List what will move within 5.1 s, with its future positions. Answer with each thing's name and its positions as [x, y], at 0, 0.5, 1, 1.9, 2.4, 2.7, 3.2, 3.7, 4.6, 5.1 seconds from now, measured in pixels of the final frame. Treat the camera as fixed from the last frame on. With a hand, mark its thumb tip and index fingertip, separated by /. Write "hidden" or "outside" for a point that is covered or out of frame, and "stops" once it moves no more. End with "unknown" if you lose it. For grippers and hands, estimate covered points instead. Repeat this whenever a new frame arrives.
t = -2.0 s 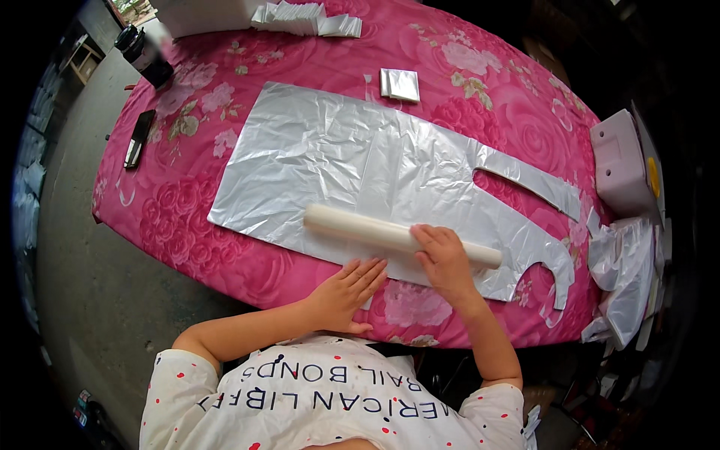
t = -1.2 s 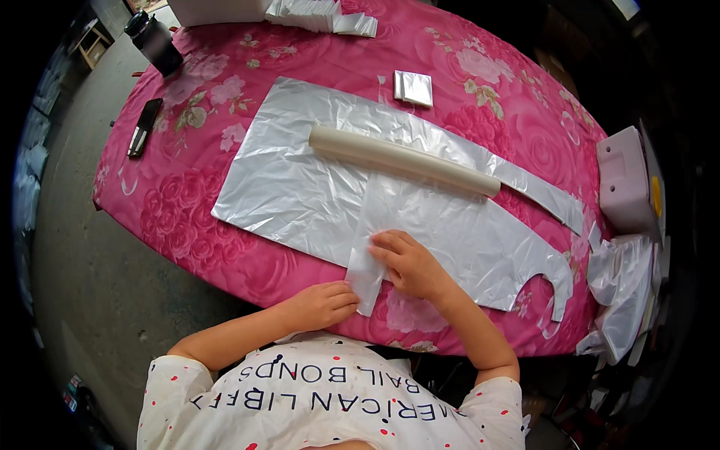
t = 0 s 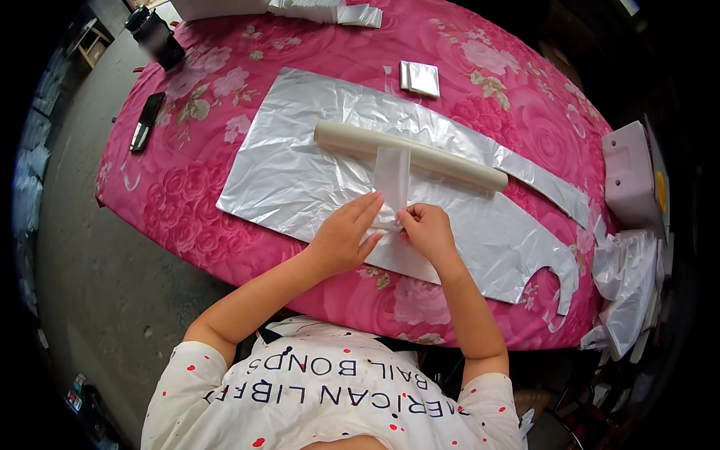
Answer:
thin white plastic apron: [390, 196] [391, 197] [396, 210] [383, 219] [389, 224] [388, 226] [374, 222] [277, 290] [428, 82] [429, 78]
left hand: [379, 238]/[380, 196] [378, 247]/[385, 209] [370, 235]/[388, 216] [366, 225]/[352, 186] [395, 247]/[388, 196] [399, 255]/[384, 196] [358, 263]/[351, 221] [283, 317]/[290, 311] [297, 290]/[302, 273] [326, 290]/[332, 273]
right hand: [401, 211]/[401, 220] [400, 224]/[396, 199] [414, 216]/[397, 203] [395, 225]/[395, 235] [392, 221]/[394, 234] [390, 228]/[397, 235] [368, 228]/[381, 196] [263, 318]/[260, 272] [433, 85]/[444, 88] [467, 192]/[480, 167]

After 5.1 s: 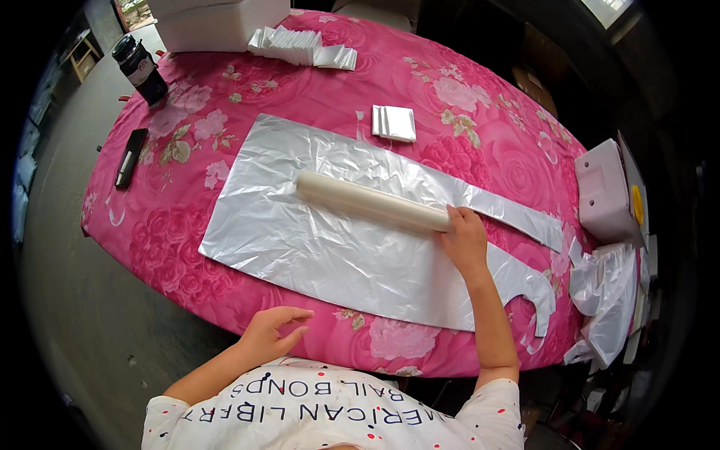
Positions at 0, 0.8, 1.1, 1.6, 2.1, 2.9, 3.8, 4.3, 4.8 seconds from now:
white plastic pipe: [385, 205] [418, 262] [427, 266] [430, 269] [433, 269] [431, 269] [432, 275] stops
thin white plastic apron: [354, 231] [354, 231] [392, 229] [412, 247] [392, 239] [374, 235] [382, 230] [388, 232] [348, 214]
left hand: [305, 331]/[310, 315] [409, 300]/[419, 256] [426, 306]/[438, 265] [432, 305]/[443, 271] [383, 273]/[383, 268] [404, 268]/[420, 238] [410, 279]/[419, 246] [407, 280]/[418, 248] [415, 279]/[423, 247]
right hand: [438, 233]/[450, 208] [432, 286]/[450, 263] [525, 291]/[533, 284] [523, 295]/[527, 300] [388, 349]/[399, 327] [398, 341]/[414, 343] [464, 188]/[443, 200] [543, 167]/[529, 148] [261, 228]/[263, 197]

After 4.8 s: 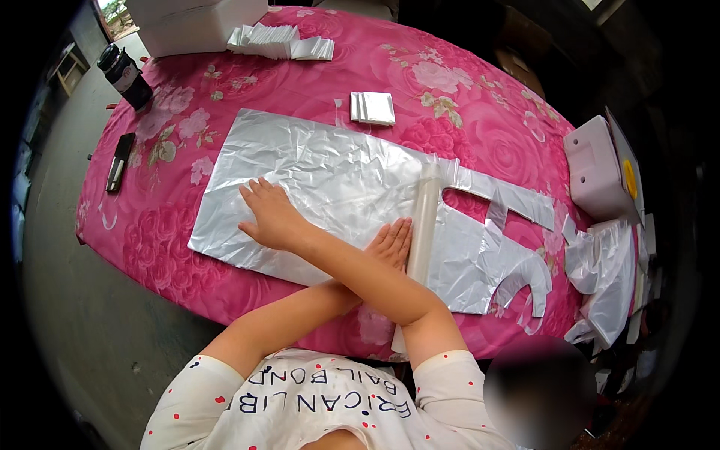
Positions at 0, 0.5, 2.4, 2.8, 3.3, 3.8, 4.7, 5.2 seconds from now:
white plastic pipe: [420, 254] [418, 258] [229, 195] [251, 208] [297, 185] [302, 207] [285, 294] [282, 304]
thin white plastic apron: [332, 200] [329, 202] [230, 174] [250, 177] [302, 169] [307, 180] [304, 266] [300, 279]
left hand: [404, 261]/[409, 228] [405, 241]/[410, 206] [232, 286]/[208, 262] [229, 304]/[273, 287] [297, 308]/[287, 281] [307, 313]/[304, 293] [275, 336]/[272, 327] [268, 350]/[268, 343]
right hand: [245, 219]/[245, 189] [414, 265]/[413, 243] [215, 194]/[237, 160] [224, 195]/[233, 179] [289, 274]/[288, 245] [293, 288]/[299, 258] [360, 223]/[366, 210] [341, 226]/[345, 231]

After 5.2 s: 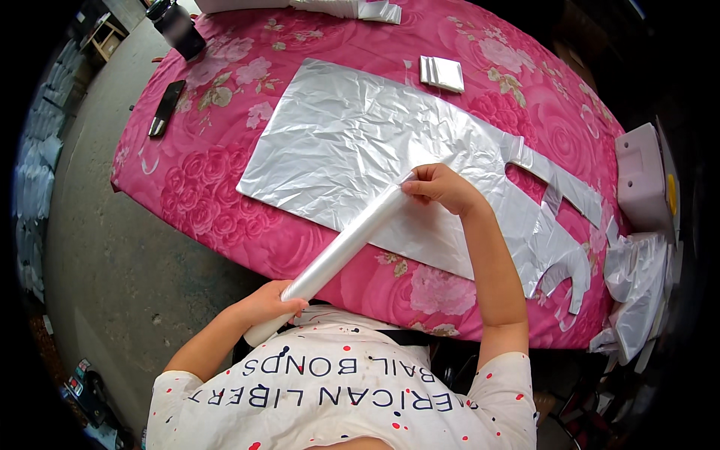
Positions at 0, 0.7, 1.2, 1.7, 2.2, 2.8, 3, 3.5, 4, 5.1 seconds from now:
white plastic pipe: [328, 261] [292, 298] [398, 198] [387, 195] [505, 183] [437, 136] stops
thin white plastic apron: [354, 234] [445, 191] [414, 189] [415, 180] [414, 195] [404, 201] [400, 210] [404, 217] [401, 223] [409, 185]
left hand: [307, 308]/[307, 300] [256, 329]/[265, 315] [380, 216]/[393, 195] [394, 291]/[410, 236] [400, 292]/[412, 240] [394, 301]/[412, 263] [372, 296]/[387, 280] [372, 286]/[398, 250] [382, 214]/[388, 189] [384, 207]/[400, 187]
right hand: [404, 185]/[406, 190] [502, 146]/[504, 155] [461, 133]/[463, 140] [434, 170]/[445, 139] [507, 212]/[516, 186] [452, 153]/[448, 128] [436, 195]/[425, 178] [414, 237]/[402, 221] [418, 212]/[414, 213] [423, 199]/[412, 182]

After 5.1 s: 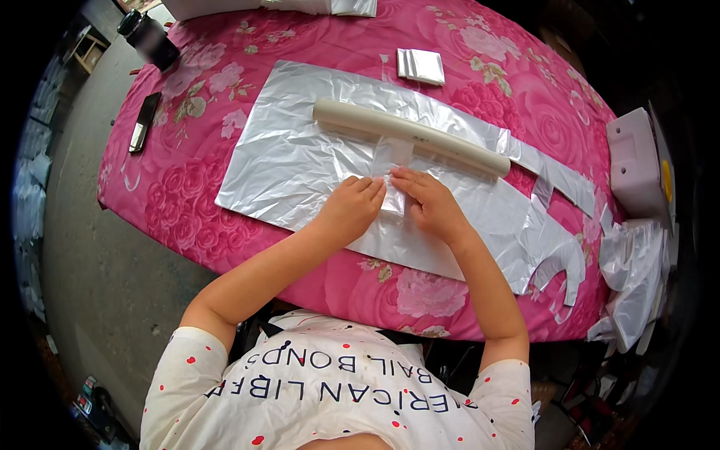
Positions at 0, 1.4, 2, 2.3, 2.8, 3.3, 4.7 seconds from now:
white plastic pipe: [415, 135] [415, 135] [415, 135] [415, 135] [415, 135] [415, 135] [453, 221]
thin white plastic apron: [391, 186] [393, 200] [388, 197] [373, 195] [296, 277] [428, 73] [439, 66]
left hand: [367, 209]/[382, 188] [401, 225]/[391, 172] [378, 240]/[370, 188] [313, 304]/[320, 308] [291, 310]/[292, 310] [329, 270]/[332, 245] [450, 269]/[467, 224]
right hand: [407, 200]/[394, 183] [400, 205]/[403, 215] [401, 217]/[411, 206] [346, 210]/[354, 172] [288, 303]/[273, 279] [437, 78]/[435, 80] [531, 247]/[549, 236]

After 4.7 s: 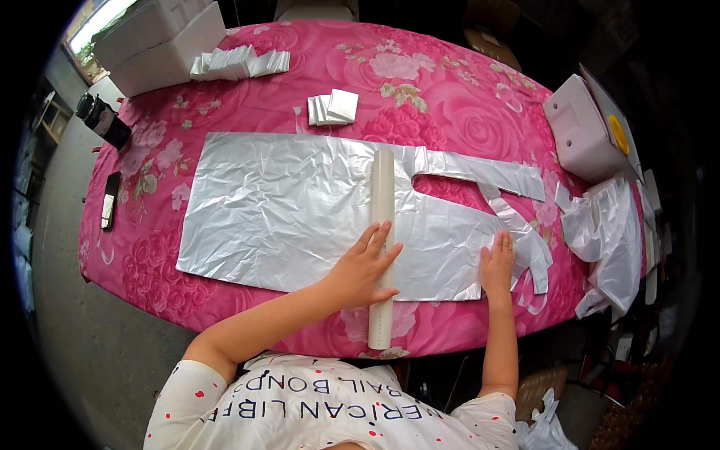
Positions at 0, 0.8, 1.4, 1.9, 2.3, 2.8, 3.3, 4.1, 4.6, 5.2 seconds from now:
thin white plastic apron: [347, 214] [347, 214] [349, 212] [350, 213] [328, 213] [327, 212] [323, 213] [320, 215] [327, 212] [321, 212]
left hand: [393, 292]/[400, 246] [400, 289]/[404, 250] [400, 288]/[403, 251] [406, 268]/[406, 257] [240, 229]/[243, 227] [304, 232]/[312, 209] [377, 269]/[383, 236] [378, 272]/[381, 238] [381, 272]/[385, 237] [387, 269]/[390, 236]
right hand: [485, 249]/[502, 233] [487, 249]/[496, 231] [526, 248]/[529, 245] [406, 292]/[410, 278] [375, 323]/[400, 311] [380, 329]/[398, 327] [379, 332]/[400, 332] [487, 149]/[477, 139] [573, 157]/[566, 146] [212, 226]/[221, 199]

